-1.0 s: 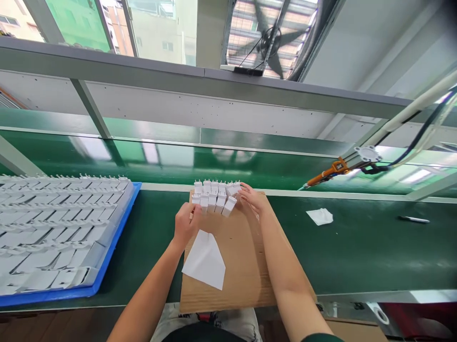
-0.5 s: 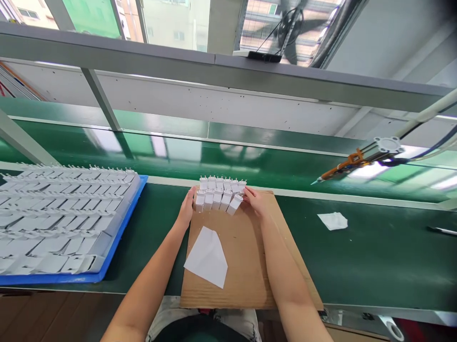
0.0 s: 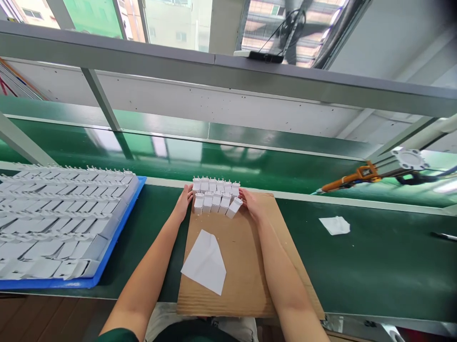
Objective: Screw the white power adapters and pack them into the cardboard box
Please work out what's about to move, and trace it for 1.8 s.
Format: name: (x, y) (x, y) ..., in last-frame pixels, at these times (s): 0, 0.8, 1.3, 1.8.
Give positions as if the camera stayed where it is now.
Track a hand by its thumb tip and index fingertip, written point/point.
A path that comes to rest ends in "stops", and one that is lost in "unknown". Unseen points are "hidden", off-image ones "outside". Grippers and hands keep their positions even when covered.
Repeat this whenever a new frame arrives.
left hand: (186, 184)/(196, 184) (201, 196)/(195, 205) (196, 193)/(193, 202) (187, 188)/(188, 199)
right hand: (242, 189)/(235, 189) (237, 206)/(237, 208) (233, 205)/(234, 205) unknown

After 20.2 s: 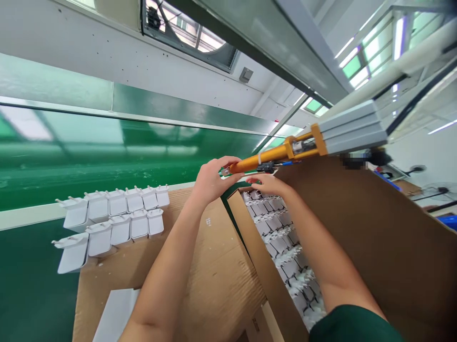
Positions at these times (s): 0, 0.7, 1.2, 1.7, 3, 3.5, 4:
orange pneumatic tool with silver cylinder: (307, 143) (307, 161) (302, 158) (302, 163) (296, 165) (297, 160) (313, 164)
cardboard box with hinged lid: (293, 252) (293, 252) (293, 252) (293, 252) (281, 241) (279, 238) (271, 234)
left hand: (241, 174)/(242, 165) (250, 185)/(250, 175) (254, 187)/(249, 174) (255, 188)/(250, 176) (253, 190)/(252, 175) (253, 190)/(248, 172) (256, 188)/(253, 167)
right hand: (246, 183)/(246, 182) (242, 187)/(243, 189) (231, 180)/(232, 180) (262, 250)/(260, 231) (357, 230)/(367, 217) (338, 265)/(329, 244) (349, 254)/(337, 236)

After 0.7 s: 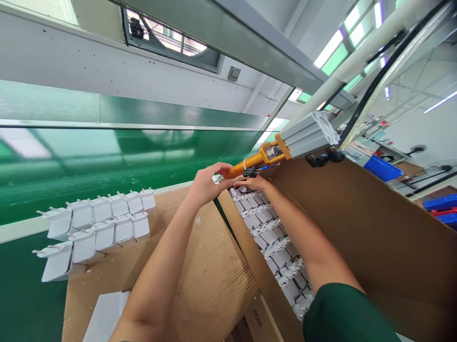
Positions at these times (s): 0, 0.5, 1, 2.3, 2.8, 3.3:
orange pneumatic tool with silver cylinder: (276, 151) (271, 149) (272, 153) (271, 156) (270, 152) (285, 154)
cardboard box with hinged lid: (282, 242) (282, 242) (282, 242) (273, 234) (269, 231) (264, 227)
right hand: (232, 184)/(234, 186) (221, 178)/(222, 178) (252, 243)/(249, 225) (346, 215)/(354, 201) (328, 252)/(319, 231) (340, 240)/(329, 223)

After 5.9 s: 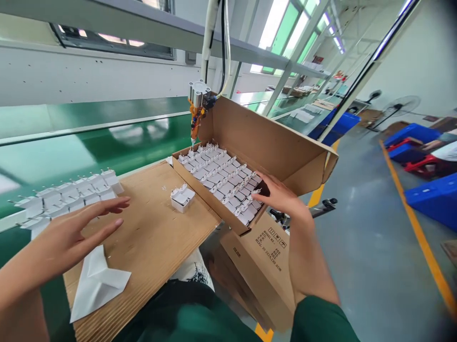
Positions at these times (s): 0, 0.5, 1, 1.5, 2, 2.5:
pair of white power adapters: (258, 197) (255, 197) (254, 196) (256, 193) (230, 198) (164, 218)
left hand: (120, 223)/(126, 205) (125, 219)/(129, 204) (126, 220)/(131, 206) (125, 220)/(129, 205) (128, 218)/(132, 203) (158, 237)/(159, 241)
right hand: (253, 193)/(254, 173) (258, 207)/(252, 183) (257, 206)/(252, 184) (256, 203)/(254, 180) (232, 207)/(234, 166) (163, 231)/(167, 200)

